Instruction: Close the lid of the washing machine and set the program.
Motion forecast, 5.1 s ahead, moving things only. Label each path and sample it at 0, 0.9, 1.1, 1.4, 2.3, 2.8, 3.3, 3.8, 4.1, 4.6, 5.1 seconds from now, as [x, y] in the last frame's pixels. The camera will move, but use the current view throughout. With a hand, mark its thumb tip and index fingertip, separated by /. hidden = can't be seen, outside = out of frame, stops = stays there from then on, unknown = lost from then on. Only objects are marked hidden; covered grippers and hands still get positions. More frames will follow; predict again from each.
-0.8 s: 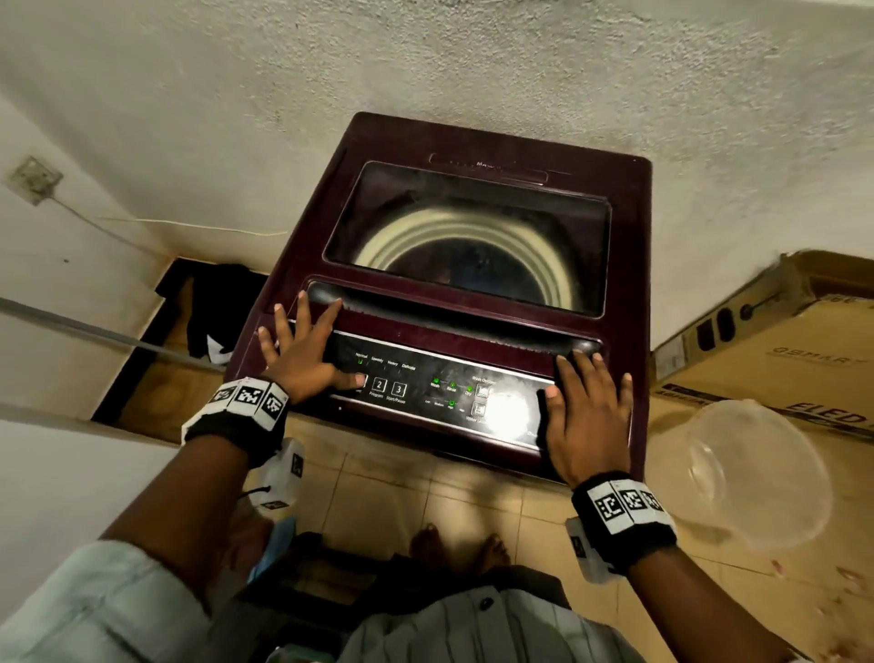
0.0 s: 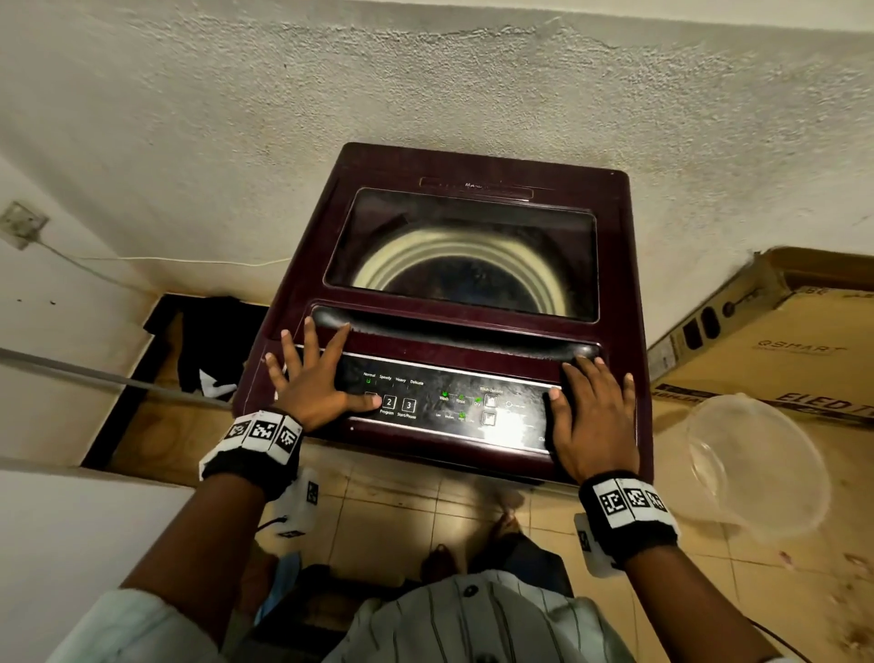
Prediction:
left hand: [382, 404]/[347, 324] [396, 406]/[348, 323] [397, 406]/[349, 323] [396, 407]/[349, 323] [396, 409]/[349, 324] [397, 406]/[355, 326] [413, 404]/[355, 324] [417, 406]/[356, 321] [379, 434]/[357, 334] [370, 433]/[355, 331] [371, 432]/[355, 330]

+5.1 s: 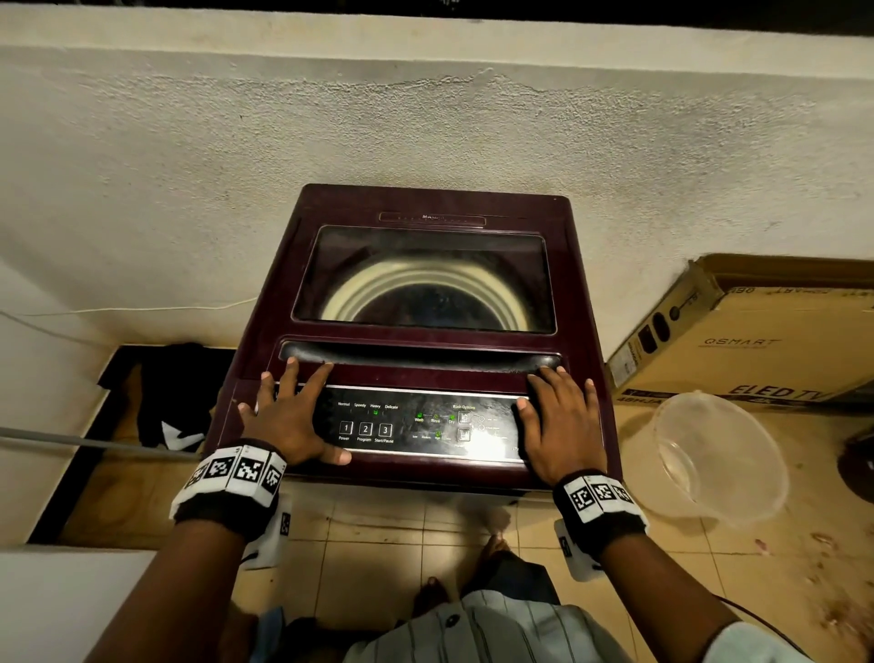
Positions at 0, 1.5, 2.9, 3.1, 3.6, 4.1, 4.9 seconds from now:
left hand: [350, 461]/[327, 362] [349, 461]/[326, 363] [349, 460]/[326, 362] [349, 462]/[327, 363] [348, 461]/[326, 363] [348, 462]/[327, 364] [498, 404]/[474, 422]
right hand: [523, 401]/[529, 379] [525, 401]/[529, 379] [525, 401]/[529, 378] [525, 401]/[529, 379] [526, 401]/[529, 378] [526, 402]/[529, 379] [576, 416]/[578, 421]

